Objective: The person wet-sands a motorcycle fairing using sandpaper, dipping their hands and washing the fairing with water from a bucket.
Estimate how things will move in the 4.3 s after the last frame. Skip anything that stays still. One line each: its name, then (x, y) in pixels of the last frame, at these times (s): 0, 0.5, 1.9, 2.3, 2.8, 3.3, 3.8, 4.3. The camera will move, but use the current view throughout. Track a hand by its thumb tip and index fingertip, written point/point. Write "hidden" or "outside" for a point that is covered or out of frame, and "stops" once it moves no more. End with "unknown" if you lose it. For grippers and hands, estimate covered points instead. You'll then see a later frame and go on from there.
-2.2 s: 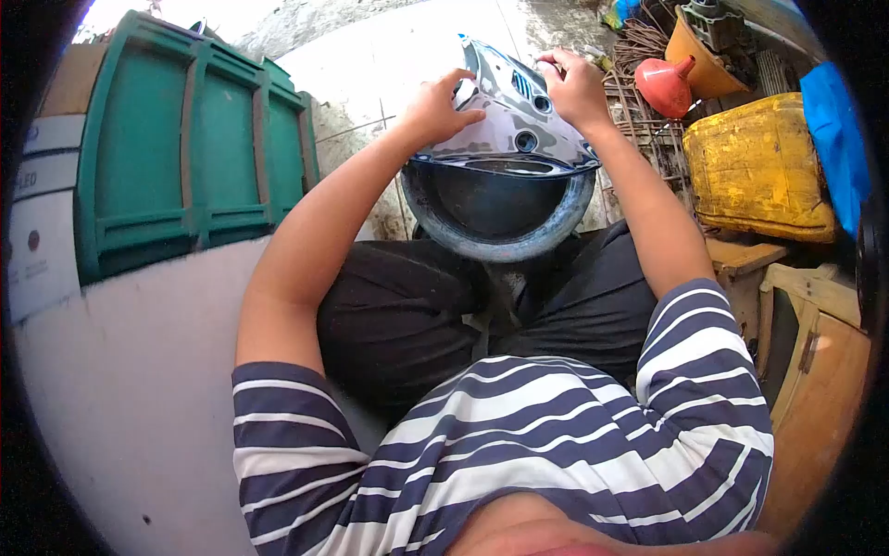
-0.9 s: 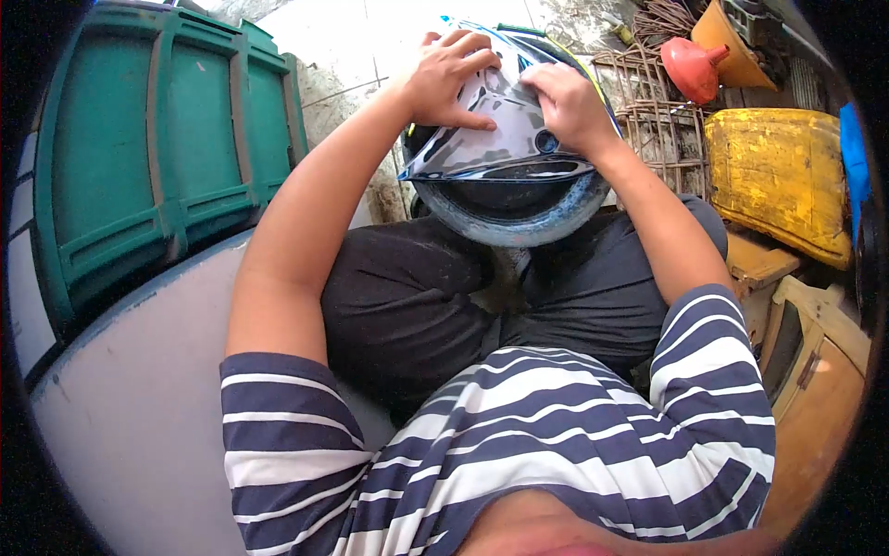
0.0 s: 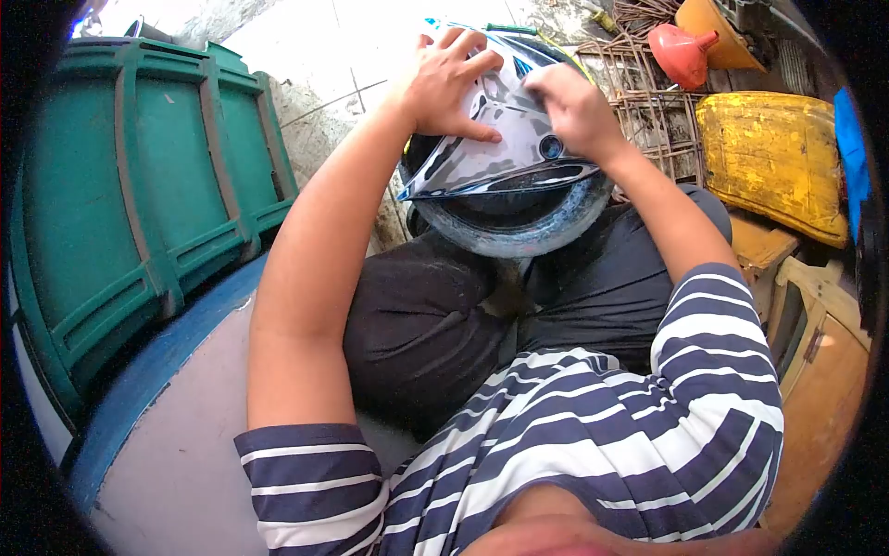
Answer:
small piece of sandpaper: (532, 92) (531, 89) (528, 97) (524, 95) (527, 94) (515, 104) (512, 113) (512, 113)
right hand: (544, 100)/(528, 87) (544, 98)/(529, 83) (544, 105)/(524, 87) (540, 113)/(523, 97) (540, 107)/(522, 91) (528, 121)/(511, 108) (530, 121)/(514, 109) (530, 126)/(511, 119)

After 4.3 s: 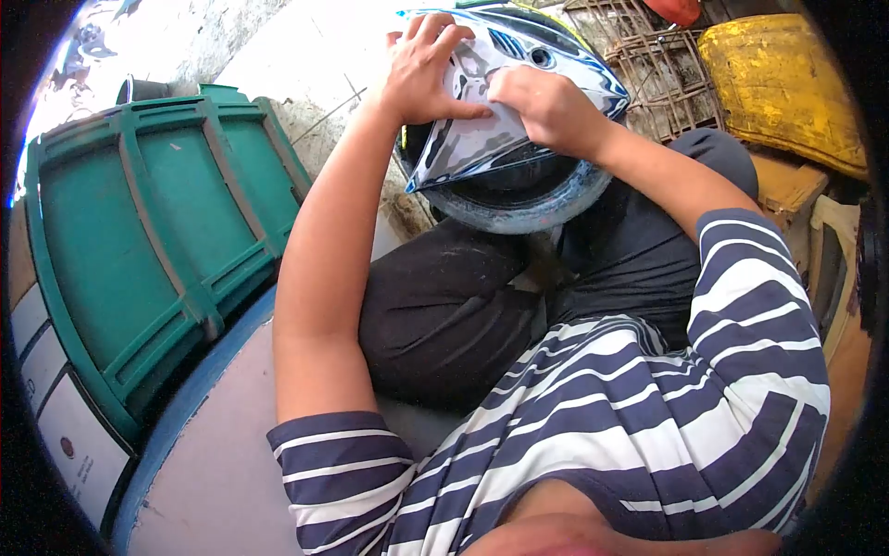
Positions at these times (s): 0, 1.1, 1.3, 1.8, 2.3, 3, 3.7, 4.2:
small piece of sandpaper: (493, 88) (510, 59) (512, 54) (497, 70) (494, 91) (499, 71) (497, 67) (502, 39)
right hand: (516, 97)/(492, 94) (528, 69)/(506, 59) (527, 69)/(503, 59) (521, 74)/(500, 64) (515, 95)/(495, 89) (518, 81)/(497, 76) (519, 74)/(494, 68) (516, 54)/(495, 31)

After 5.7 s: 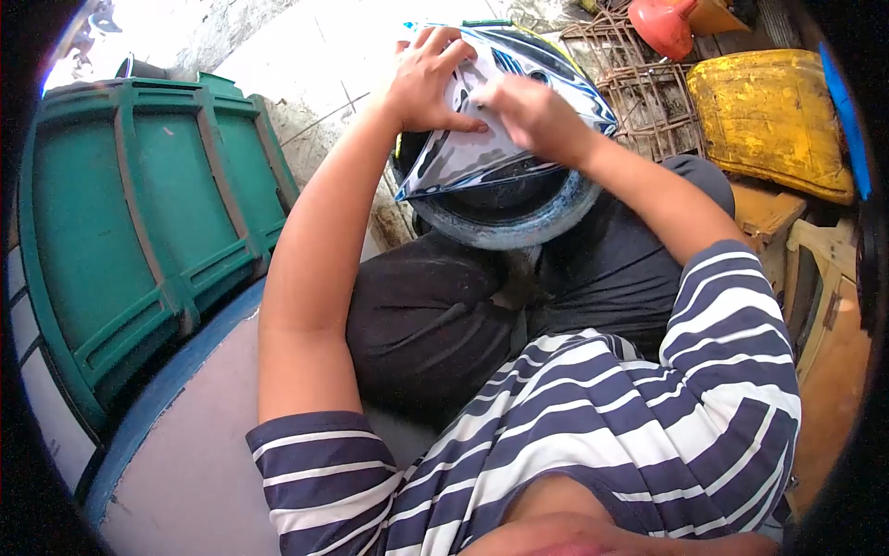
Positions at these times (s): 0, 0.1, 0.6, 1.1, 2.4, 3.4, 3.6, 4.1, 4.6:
small piece of sandpaper: (479, 99) (499, 70) (503, 65) (491, 86) (506, 68) (515, 80) (505, 83) (520, 98) (502, 89)
left hand: (480, 122)/(473, 53) (480, 123)/(473, 55) (476, 121)/(474, 54) (479, 123)/(472, 54) (479, 124)/(470, 55) (464, 88)/(457, 23) (463, 88)/(450, 32) (468, 91)/(457, 62) (471, 126)/(470, 56)
right hand: (496, 105)/(484, 94) (506, 82)/(496, 69) (515, 73)/(503, 58) (499, 97)/(490, 84) (517, 83)/(502, 66) (530, 79)/(514, 69) (517, 89)/(502, 77) (525, 106)/(515, 93) (511, 98)/(504, 90)

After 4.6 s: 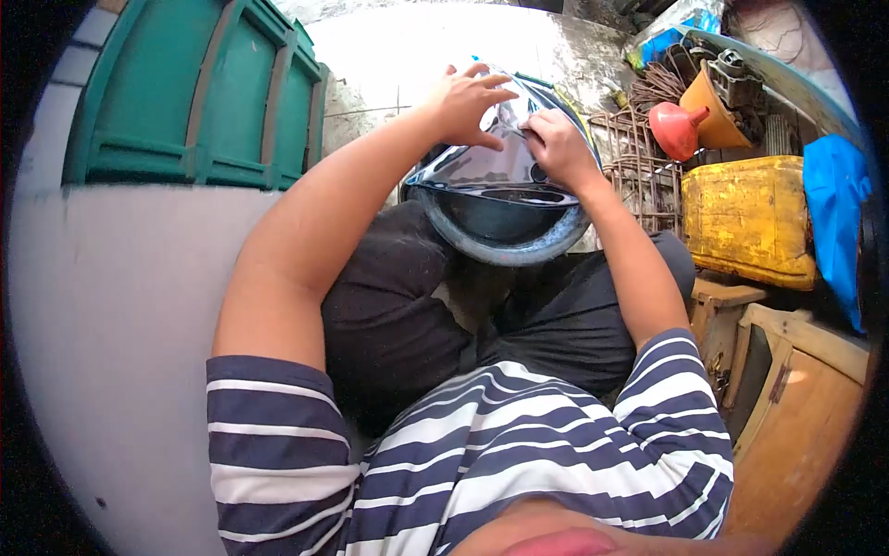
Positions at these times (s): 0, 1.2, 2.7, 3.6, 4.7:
right hand: (530, 138)/(528, 130) (526, 150)/(514, 139) (548, 126)/(535, 118) (531, 144)/(522, 134) (535, 135)/(532, 129)

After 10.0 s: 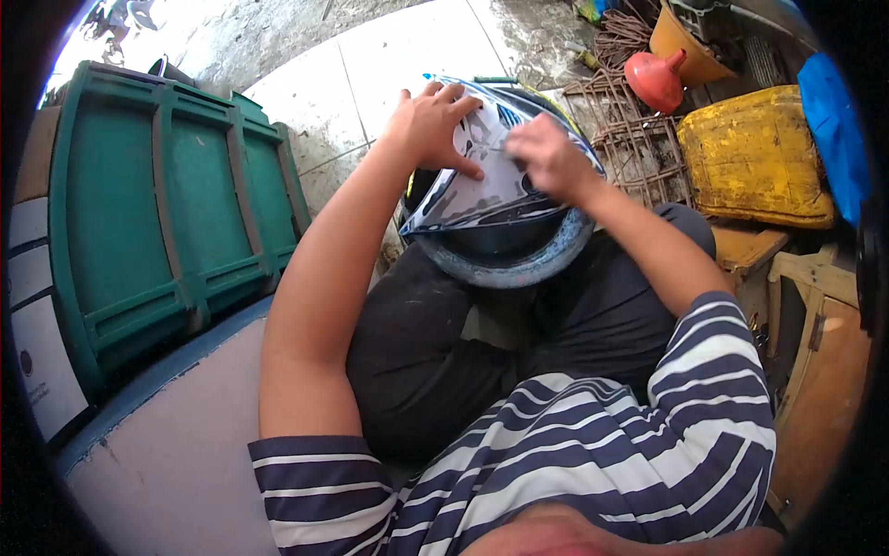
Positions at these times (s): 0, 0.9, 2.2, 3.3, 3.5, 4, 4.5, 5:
small piece of sandpaper: (510, 147) (513, 138) (497, 160) (506, 148) (501, 162) (495, 161) (496, 161) (504, 152)
right hand: (526, 157)/(509, 148) (526, 147)/(511, 134) (513, 166)/(497, 160) (521, 154)/(507, 148) (514, 166)/(498, 162) (511, 175)/(495, 168) (512, 176)/(496, 164) (521, 160)/(504, 152)

